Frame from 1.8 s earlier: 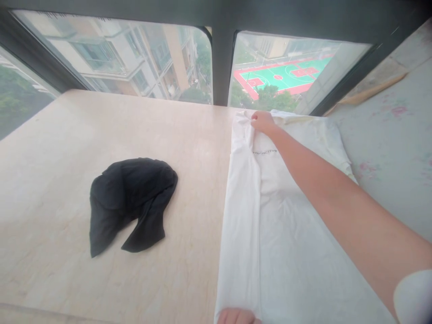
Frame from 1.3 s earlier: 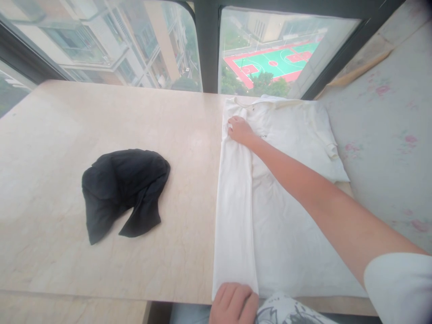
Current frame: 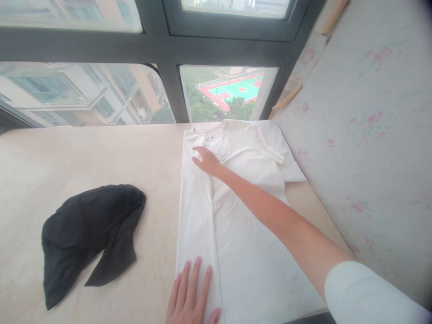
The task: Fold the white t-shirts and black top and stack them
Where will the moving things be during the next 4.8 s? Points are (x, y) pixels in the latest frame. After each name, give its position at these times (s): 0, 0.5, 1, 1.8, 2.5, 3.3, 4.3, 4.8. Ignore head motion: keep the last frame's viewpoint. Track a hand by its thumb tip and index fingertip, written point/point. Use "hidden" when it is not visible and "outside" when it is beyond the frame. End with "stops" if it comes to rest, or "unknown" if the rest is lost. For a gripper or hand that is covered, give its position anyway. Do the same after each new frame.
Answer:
white t-shirt with small chest lettering: (240, 221) (240, 221) (239, 207) stops
right hand: (196, 157)/(193, 148) (275, 148)/(272, 137) (283, 153)/(280, 147) (288, 139)/(287, 137) (274, 128)/(270, 126) (282, 146)/(285, 141) (284, 143)/(283, 136) unknown

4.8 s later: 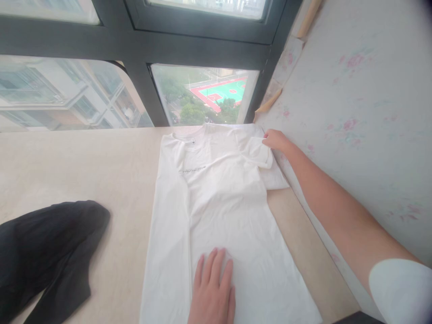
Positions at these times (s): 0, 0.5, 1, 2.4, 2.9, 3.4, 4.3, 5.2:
white t-shirt with small chest lettering: (216, 219) (217, 220) (215, 219) (217, 221) (201, 231) (196, 230) (181, 238) (187, 233)
left hand: (226, 283)/(233, 263) (228, 285)/(233, 266) (308, 308)/(304, 280) unknown

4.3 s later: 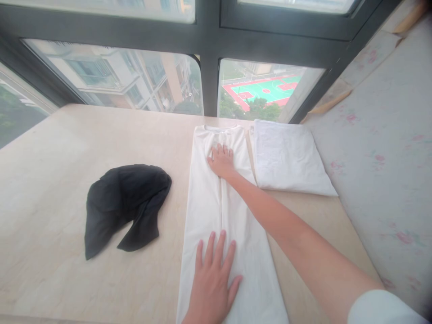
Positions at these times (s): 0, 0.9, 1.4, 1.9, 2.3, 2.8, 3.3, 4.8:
white t-shirt with small chest lettering: (225, 212) (224, 211) (225, 213) (225, 213) (227, 214) (227, 220) stops
left hand: (238, 274)/(237, 243) (241, 289)/(234, 255) (228, 303)/(228, 270) outside outside outside outside outside/(210, 312)
right hand: (209, 158)/(213, 148) (215, 138)/(212, 136) (220, 178)/(219, 165) outside/(245, 314) outside outside outside outside

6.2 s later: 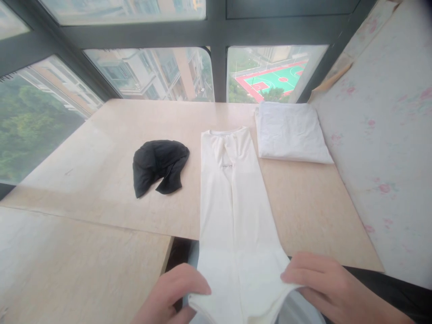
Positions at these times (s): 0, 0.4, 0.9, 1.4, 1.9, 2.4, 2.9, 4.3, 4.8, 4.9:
white t-shirt with small chest lettering: (236, 221) (230, 169) (228, 163) (228, 162) (227, 162) (227, 166) (280, 169) (294, 125) (293, 129) (293, 129)
right hand: (298, 282)/(282, 288) (259, 145)/(256, 146) (248, 133)/(245, 127) (280, 182)/(271, 180) (260, 178)/(259, 185) (263, 171)/(260, 178) (387, 103)/(384, 120) (326, 154)/(320, 161) (284, 181)/(287, 188) (277, 185)/(279, 192)

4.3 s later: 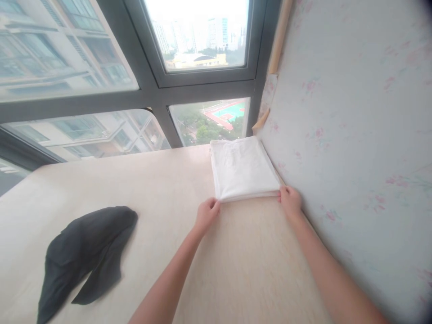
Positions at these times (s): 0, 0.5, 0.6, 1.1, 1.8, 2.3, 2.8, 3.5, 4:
black top: (88, 248) (88, 248) (88, 248) (88, 248) (133, 266) (175, 259) (170, 241) (165, 236) (156, 270)
left hand: (220, 203)/(219, 210) (209, 241)/(209, 249) (208, 250)/(209, 258) (124, 263)/(120, 249) (168, 264)/(167, 266) (222, 294)/(224, 273) (175, 267)/(171, 248) (178, 248)/(180, 248) (62, 294)/(75, 313)
right hand: (281, 188)/(279, 195) (249, 231)/(255, 239) (243, 240)/(248, 248) (237, 244)/(241, 252) (234, 242)/(238, 250) (222, 264)/(221, 254) (228, 268)/(222, 260) (226, 274)/(222, 270) (239, 253)/(235, 244)

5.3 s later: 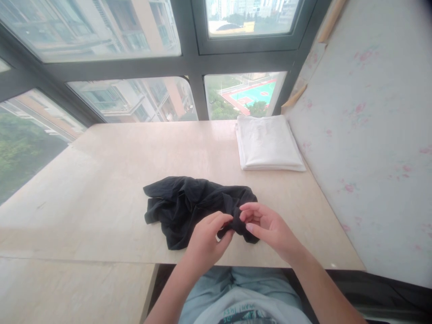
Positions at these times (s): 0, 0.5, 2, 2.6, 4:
black top: (196, 205) (199, 202) (178, 214) (197, 214) hidden
left hand: (230, 230)/(233, 225) (212, 229)/(220, 215) unknown
right hand: (247, 226)/(240, 211) (259, 208)/(257, 201) (226, 222)/(204, 221) (289, 185)/(270, 177) unknown

